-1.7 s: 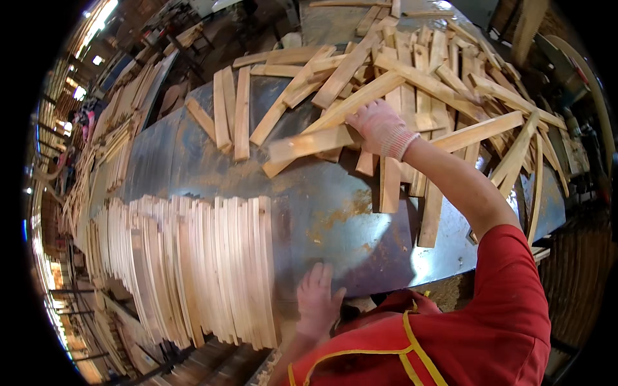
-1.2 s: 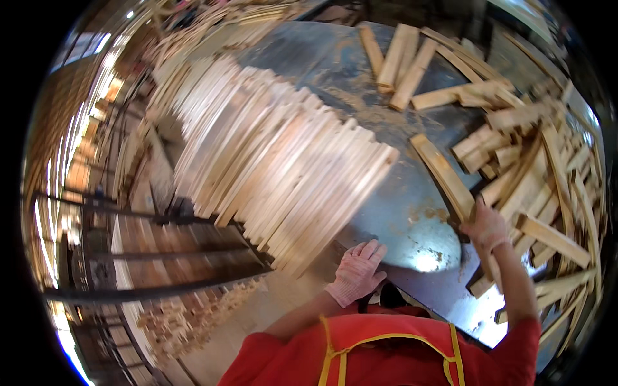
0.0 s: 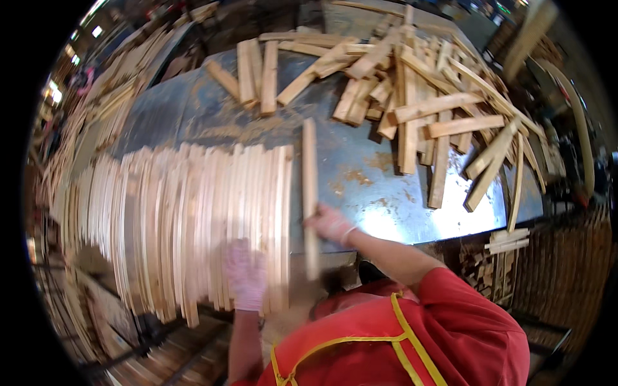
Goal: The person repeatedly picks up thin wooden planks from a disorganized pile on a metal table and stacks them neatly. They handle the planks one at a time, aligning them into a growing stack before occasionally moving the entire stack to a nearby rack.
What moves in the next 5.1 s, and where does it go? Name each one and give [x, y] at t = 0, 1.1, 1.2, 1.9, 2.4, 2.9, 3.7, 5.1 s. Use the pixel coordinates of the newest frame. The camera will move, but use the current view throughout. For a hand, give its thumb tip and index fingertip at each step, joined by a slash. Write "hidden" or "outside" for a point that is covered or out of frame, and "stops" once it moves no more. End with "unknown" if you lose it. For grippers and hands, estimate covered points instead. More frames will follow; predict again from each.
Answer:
long wooden plank: [310, 198] [298, 204] stops
wooden plank: [435, 106] [376, 189] [348, 199] [299, 211] hidden hidden hidden hidden
wooden plank: hidden [386, 106] [393, 123] [303, 219] hidden hidden hidden hidden
wooden plank: [465, 125] [465, 125] [465, 125] [478, 134] [442, 187] [394, 186] [331, 210] hidden
long wooden plank: [488, 176] [488, 176] [488, 176] [488, 176] [485, 176] [439, 188] [392, 71] hidden
pair of wooden planks: hidden hidden hidden hidden hidden [409, 125] [417, 111] [343, 220]
left hand: [261, 259]/[242, 241] [362, 236]/[343, 211] [354, 242]/[333, 226] [314, 238]/[299, 210] [403, 233]/[397, 199] [383, 247]/[367, 222] [338, 258]/[324, 230] [352, 250]/[336, 238]
right hand: [311, 221]/[318, 214] [419, 136]/[416, 114] [407, 159]/[405, 148] [427, 162]/[424, 147] [486, 164]/[494, 163] [428, 209]/[422, 203] [400, 153]/[413, 126] [341, 230]/[339, 213]

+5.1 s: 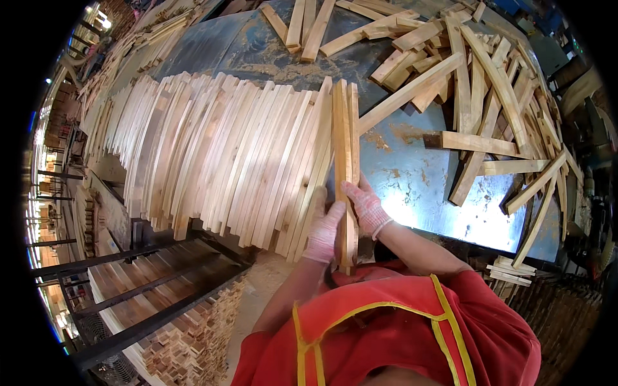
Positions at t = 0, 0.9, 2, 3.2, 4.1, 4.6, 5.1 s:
pair of wooden planks: [346, 174] [271, 143] hidden hidden hidden hidden hidden
wooden plank: [408, 93] [403, 114] [333, 163] hidden hidden hidden hidden
wooden plank: hidden hidden hidden [407, 175] [344, 165] [350, 155] hidden
wooden plank: hidden hidden hidden [484, 101] [457, 67] [303, 197] [200, 159]
left hand: [347, 208]/[337, 192] [279, 188]/[262, 189] [193, 173]/[176, 161] [368, 233]/[362, 199] [333, 221]/[330, 198] [322, 185]/[311, 166] [198, 184]/[192, 172]
right hand: [342, 184]/[347, 169] [412, 119]/[410, 115] [333, 191]/[340, 180] [468, 161]/[484, 144] [449, 110]/[460, 101] [371, 177]/[355, 168] [411, 156]/[423, 131]

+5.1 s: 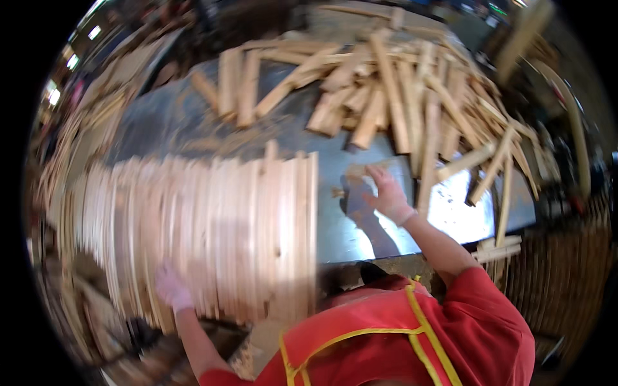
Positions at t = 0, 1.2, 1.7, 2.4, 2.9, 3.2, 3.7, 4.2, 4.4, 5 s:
wooden plank: hidden [326, 209] [319, 220] hidden hidden hidden hidden hidden hidden hidden
knotted wooden plank: hidden [386, 153] [384, 188] [316, 205] [294, 211] [410, 246] [502, 275] [490, 263] [495, 259] [495, 259]
wooden plank: hidden hidden hidden [386, 148] [325, 227] [353, 214] hidden hidden hidden hidden
wooden plank: hidden hidden hidden hidden hidden hidden hidden [417, 100] [419, 126] [380, 217]
left hand: [177, 271]/[168, 260] [330, 254]/[314, 234] [345, 253]/[331, 234] [333, 267]/[330, 259] [306, 275]/[298, 261] [348, 276]/[352, 260] [394, 138]/[381, 114] [406, 152]/[393, 129] [412, 178]/[401, 170] [384, 274]/[376, 274]
right hand: [368, 195]/[373, 168] [387, 161]/[393, 155] [384, 209]/[370, 200] [385, 174]/[392, 151] [327, 278]/[324, 253] [403, 256]/[397, 231] [495, 273]/[493, 276] [487, 268]/[487, 269] [484, 269]/[480, 272] [416, 229]/[418, 203]

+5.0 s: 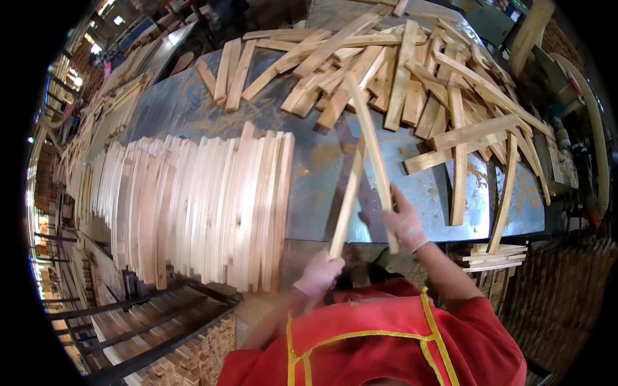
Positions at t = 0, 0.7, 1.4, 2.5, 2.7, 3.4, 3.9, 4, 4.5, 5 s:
wooden plank: [348, 198] [285, 196] hidden hidden hidden hidden hidden hidden hidden hidden
curved wooden plank: [373, 154] [301, 191] [295, 204] hidden hidden hidden hidden hidden hidden hidden
wooden plank: [348, 89] [348, 89] [347, 171] [310, 195] [305, 201] hidden hidden hidden hidden hidden
wooden plank: hidden hidden hidden [382, 114] [346, 192] [310, 201] [311, 199] hidden hidden hidden
wooden plank: [459, 156] [459, 156] [459, 156] [459, 156] [459, 156] [468, 168] [341, 195] [327, 197] [345, 179] [284, 173]
curved wooden plank: [506, 193] [506, 193] [506, 193] [506, 193] [506, 193] [506, 193] [506, 193] [506, 193] [495, 197] [337, 180]
left hand: [344, 259]/[339, 259] [300, 228]/[275, 208] [369, 218]/[343, 184] [331, 230]/[314, 204] [351, 210]/[344, 198] [311, 234]/[298, 212] [343, 238]/[328, 220] [339, 235]/[334, 223] [342, 235]/[335, 227] [301, 235]/[283, 226]
right hand: [381, 214]/[391, 187] [334, 165]/[332, 165] [414, 182]/[421, 164] [397, 155]/[405, 141] [420, 165]/[432, 149] [456, 177]/[463, 175] [346, 215]/[339, 209] [362, 207]/[360, 200] [483, 208]/[486, 203] [326, 211]/[323, 203]

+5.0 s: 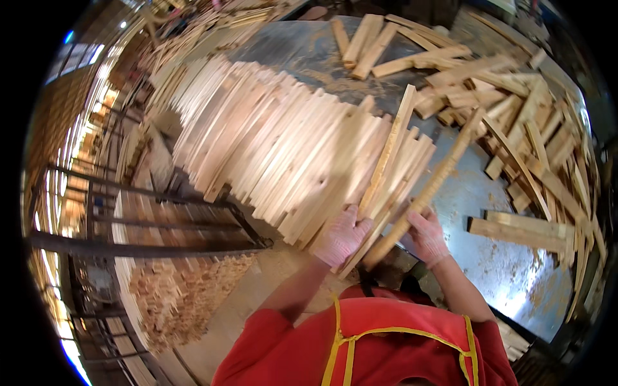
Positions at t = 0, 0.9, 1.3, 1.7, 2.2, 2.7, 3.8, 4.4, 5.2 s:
wooden plank: [386, 159] [236, 133] hidden hidden hidden hidden hidden hidden hidden
curved wooden plank: [430, 190] [397, 198] [397, 198] hidden hidden hidden hidden hidden hidden
thin wooden plank: [519, 166] [519, 166] [519, 166] [488, 161] [329, 161] [231, 129] hidden hidden hidden
wooden plank: [517, 236] [517, 236] [517, 236] [517, 236] [514, 233] [480, 210] [394, 211] hidden hidden
wooden plank: hidden hidden hidden hidden hidden hidden [338, 196] [300, 97] [247, 149]
left hand: [373, 221]/[360, 204] [225, 157]/[216, 143] [267, 161]/[256, 139] [421, 244]/[427, 207] [318, 194]/[317, 177] [222, 162]/[220, 144] [298, 246]/[300, 242] [321, 182]/[290, 158] [248, 171]/[238, 159]
right hand: [407, 213]/[406, 204] [408, 249]/[418, 237] [500, 191]/[516, 177] [506, 180]/[507, 170] [514, 237]/[519, 210] [476, 209]/[480, 205] [415, 201]/[421, 180] [299, 157]/[306, 134] [396, 222]/[407, 209]

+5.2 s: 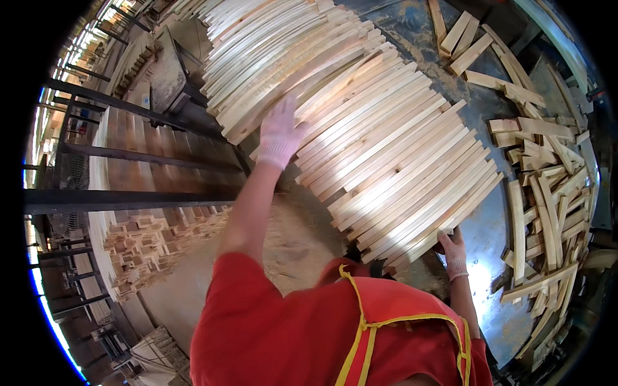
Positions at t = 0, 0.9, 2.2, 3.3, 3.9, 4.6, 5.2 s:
wooden plank: hidden hidden [553, 165] [444, 216] [451, 221] [451, 221] hidden
wooden plank: hidden hidden hidden hidden [401, 185] [425, 176] [449, 261]
left hand: [301, 121]/[291, 101] [279, 147]/[289, 157] [453, 262]/[459, 231] [325, 213]/[305, 201] [349, 234]/[353, 238] [402, 213]/[397, 190] [392, 243]/[421, 223]
right hand: [440, 233]/[448, 221] [436, 242]/[441, 225] [523, 230]/[529, 220] [453, 215]/[456, 212] [470, 215]/[476, 208] [506, 213]/[502, 211] [450, 270]/[467, 242]

